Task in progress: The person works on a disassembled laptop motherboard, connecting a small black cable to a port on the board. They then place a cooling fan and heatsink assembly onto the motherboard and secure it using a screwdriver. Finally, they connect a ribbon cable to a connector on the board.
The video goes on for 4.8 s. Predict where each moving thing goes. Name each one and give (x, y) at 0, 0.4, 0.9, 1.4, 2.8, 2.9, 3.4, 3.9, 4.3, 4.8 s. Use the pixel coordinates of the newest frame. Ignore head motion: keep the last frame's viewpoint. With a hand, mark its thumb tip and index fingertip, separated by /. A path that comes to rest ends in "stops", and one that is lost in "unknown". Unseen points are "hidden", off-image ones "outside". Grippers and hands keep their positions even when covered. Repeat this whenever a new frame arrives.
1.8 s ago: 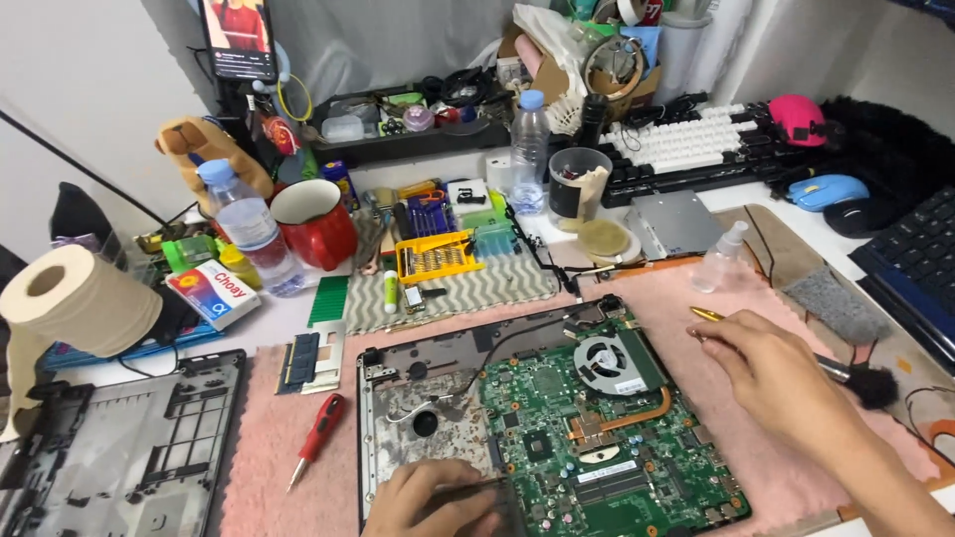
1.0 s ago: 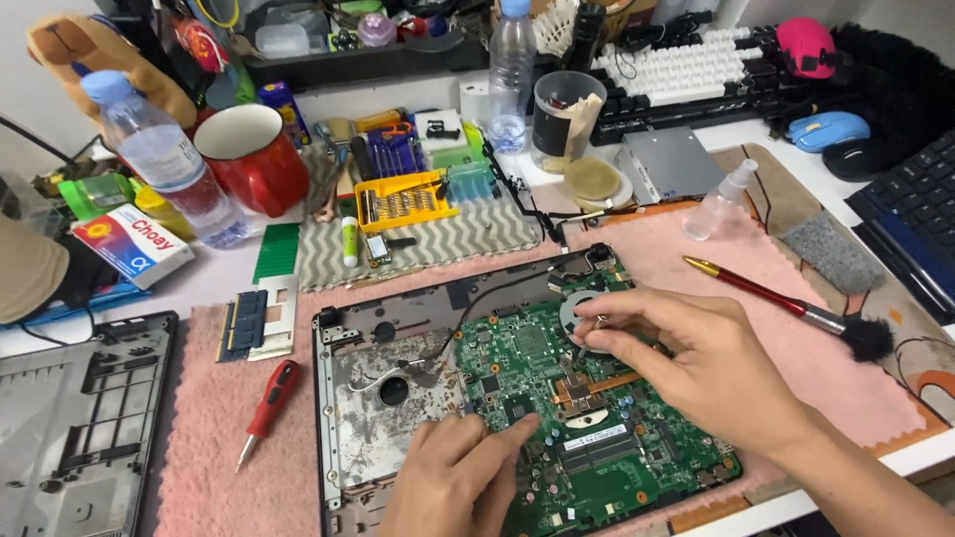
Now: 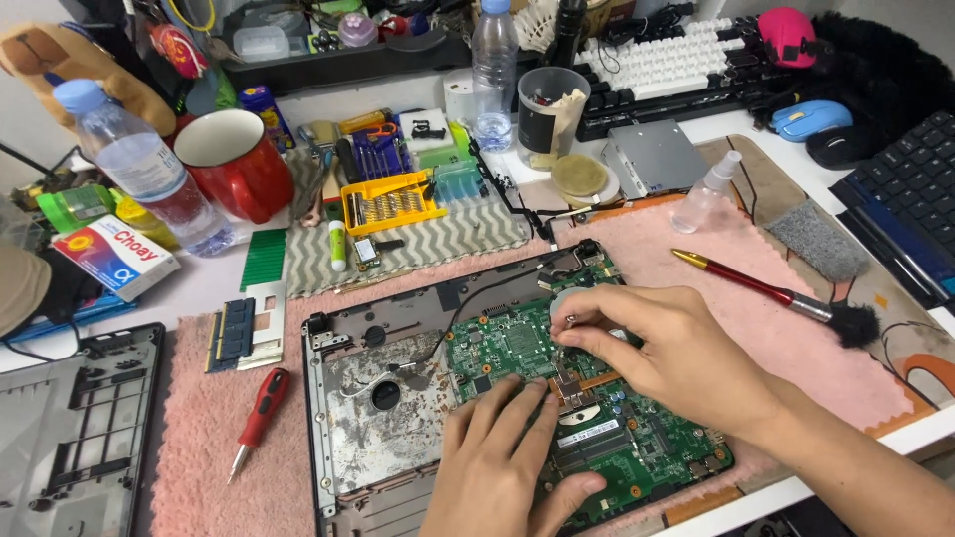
left hand: (600, 474)/(558, 392) (598, 467)/(559, 400) (585, 460)/(559, 405) (581, 460)/(559, 401) (560, 452)/(546, 415) stops
right hand: (568, 340)/(557, 322) (539, 342)/(593, 339) (552, 360)/(580, 341) (548, 365)/(576, 342) (607, 377)/(590, 416) (605, 382)/(590, 417) (545, 411)/(607, 403) (562, 412)/(579, 397) (559, 405)/(585, 405) (549, 409)/(575, 395)

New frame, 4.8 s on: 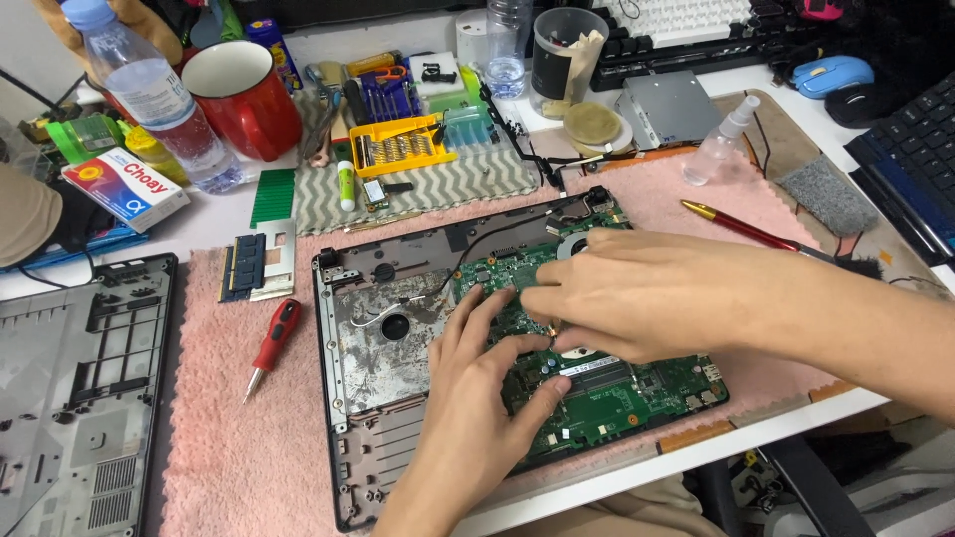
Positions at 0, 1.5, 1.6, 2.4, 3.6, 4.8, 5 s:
right hand: (556, 340)/(582, 328) (561, 345)/(595, 334) (596, 328)/(618, 321) (620, 328)/(662, 332) (597, 340)/(667, 321) (598, 338)/(657, 327) (598, 338)/(655, 329)

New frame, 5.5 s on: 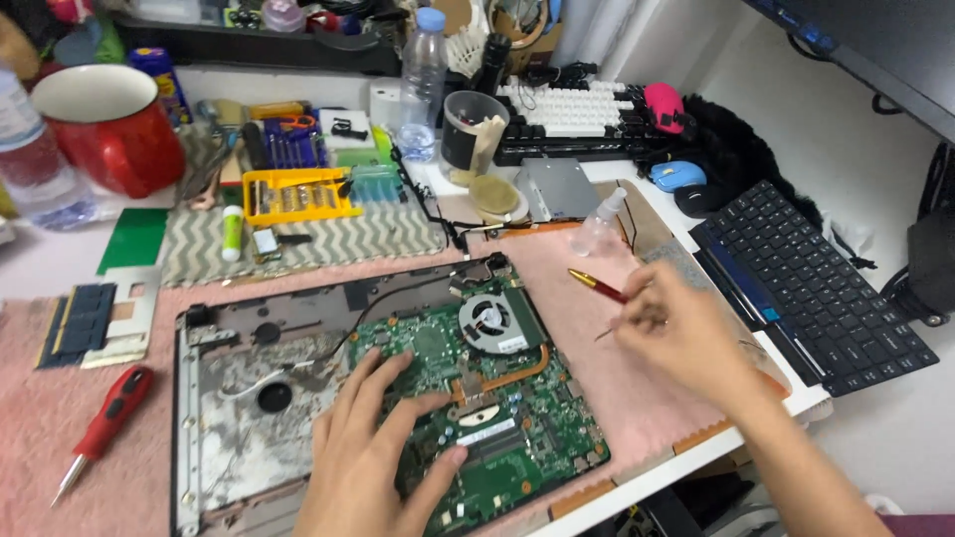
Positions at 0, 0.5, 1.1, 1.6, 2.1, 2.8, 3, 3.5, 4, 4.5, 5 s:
thin metal precision screwdriver: (622, 325) (611, 346) hidden hidden hidden hidden hidden (600, 342) (651, 348) (586, 370) (608, 366)
left hand: (464, 443)/(450, 400) (416, 429)/(413, 432) (399, 337)/(395, 324) (377, 311)/(379, 314) (367, 294)/(372, 296) (532, 323)/(519, 320) (561, 329)/(551, 328) (593, 360)/(598, 353) (604, 375)/(605, 368) (587, 374)/(576, 366) (569, 359)/(570, 347)
right hand: (616, 332)/(618, 303) (610, 360)/(614, 325) (496, 177)/(470, 176) (423, 193)/(424, 194) (421, 190)/(427, 195) (524, 333)/(522, 341) (549, 347)/(542, 357) (602, 368)/(579, 361) (648, 354)/(628, 342) (581, 382)/(579, 391) (592, 374)/(586, 383)

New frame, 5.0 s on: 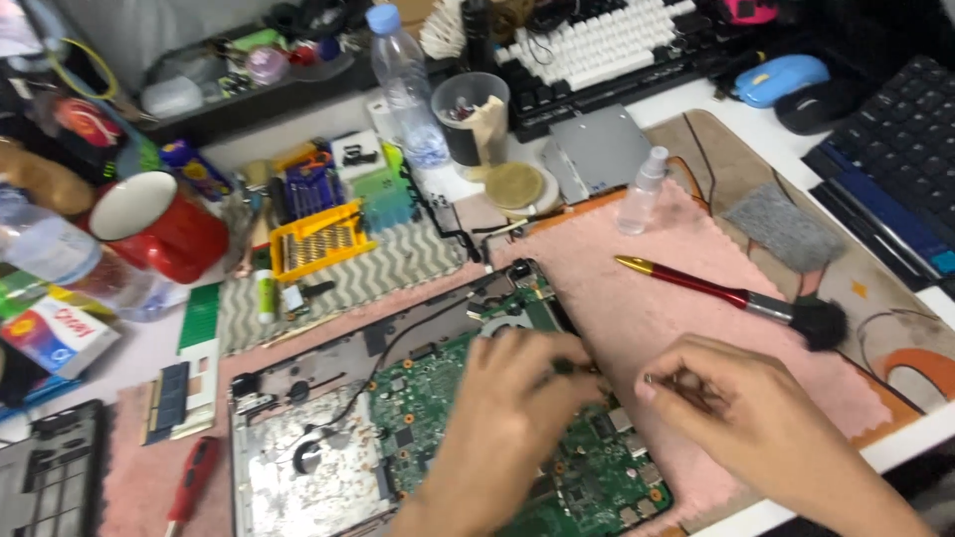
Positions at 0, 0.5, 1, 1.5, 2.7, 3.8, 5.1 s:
thin metal precision screwdriver: (667, 383) (608, 358) (610, 348) (609, 344) (605, 332) (594, 341) (589, 343)
left hand: (592, 399)/(592, 385) (549, 376)/(551, 350) (543, 376)/(547, 350) (541, 377)/(544, 351) (540, 378)/(540, 356) (539, 377)/(540, 356) (557, 398)/(573, 354)
right hand: (645, 397)/(641, 406) (595, 370)/(605, 386) (585, 367)/(596, 380) (584, 366)/(605, 383) (603, 334)/(600, 321) (593, 340)/(586, 336) (573, 358)/(593, 342)

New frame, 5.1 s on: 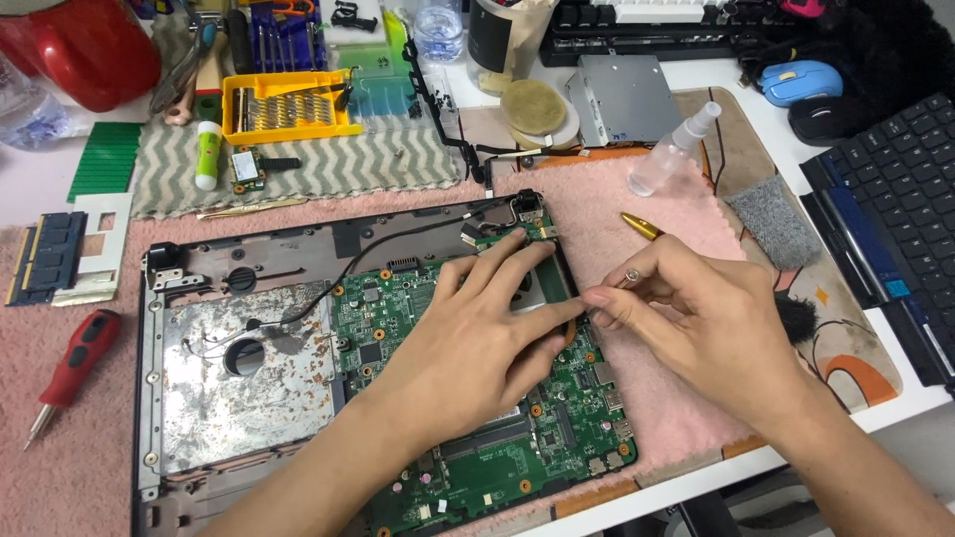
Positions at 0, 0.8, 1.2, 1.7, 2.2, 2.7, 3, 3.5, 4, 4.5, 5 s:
thin metal precision screwdriver: (615, 291) (618, 301) (621, 293) hidden hidden hidden hidden hidden (667, 286) (637, 298) (633, 293)
left hand: (562, 343)/(585, 300) (574, 366)/(579, 303) (576, 366)/(578, 312) (575, 366)/(576, 261) (576, 369)/(577, 245) (584, 377)/(578, 243) (585, 378)/(577, 243) (585, 381)/(575, 246) (516, 396)/(509, 258) (316, 396)/(309, 387) (334, 337)/(306, 337)
right hand: (593, 303)/(618, 291) (602, 314)/(601, 301) (596, 302)/(614, 291) (589, 318)/(618, 294) (593, 322)/(617, 298) (585, 330)/(621, 315) (590, 331)/(610, 317) (578, 328)/(622, 337) (639, 304)/(629, 285) (632, 300)/(626, 278) (540, 213)/(517, 203)

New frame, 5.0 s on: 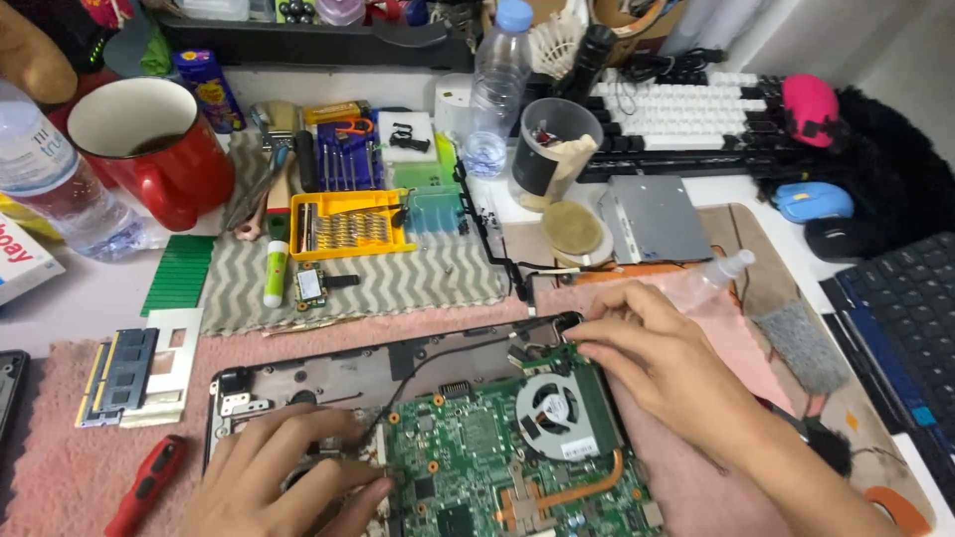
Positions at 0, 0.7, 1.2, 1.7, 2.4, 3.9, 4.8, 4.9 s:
black display cable with connector: (428, 358) (478, 347) (495, 339) (512, 330) (506, 334) (511, 353) (495, 356) (495, 356)
left hand: (393, 479)/(366, 478) (476, 387)/(473, 357) (518, 342)/(509, 333) (531, 357)/(527, 344) (521, 364)/(513, 359) (522, 375)/(524, 361) (515, 376)/(525, 365) (513, 376)/(524, 365)
right hand: (589, 352)/(566, 338) (530, 348)/(531, 347) (547, 334)/(533, 343) (563, 338)/(535, 347) (549, 348)/(547, 352) (538, 369)/(528, 356) (545, 362)/(533, 369) (544, 361)/(532, 370)

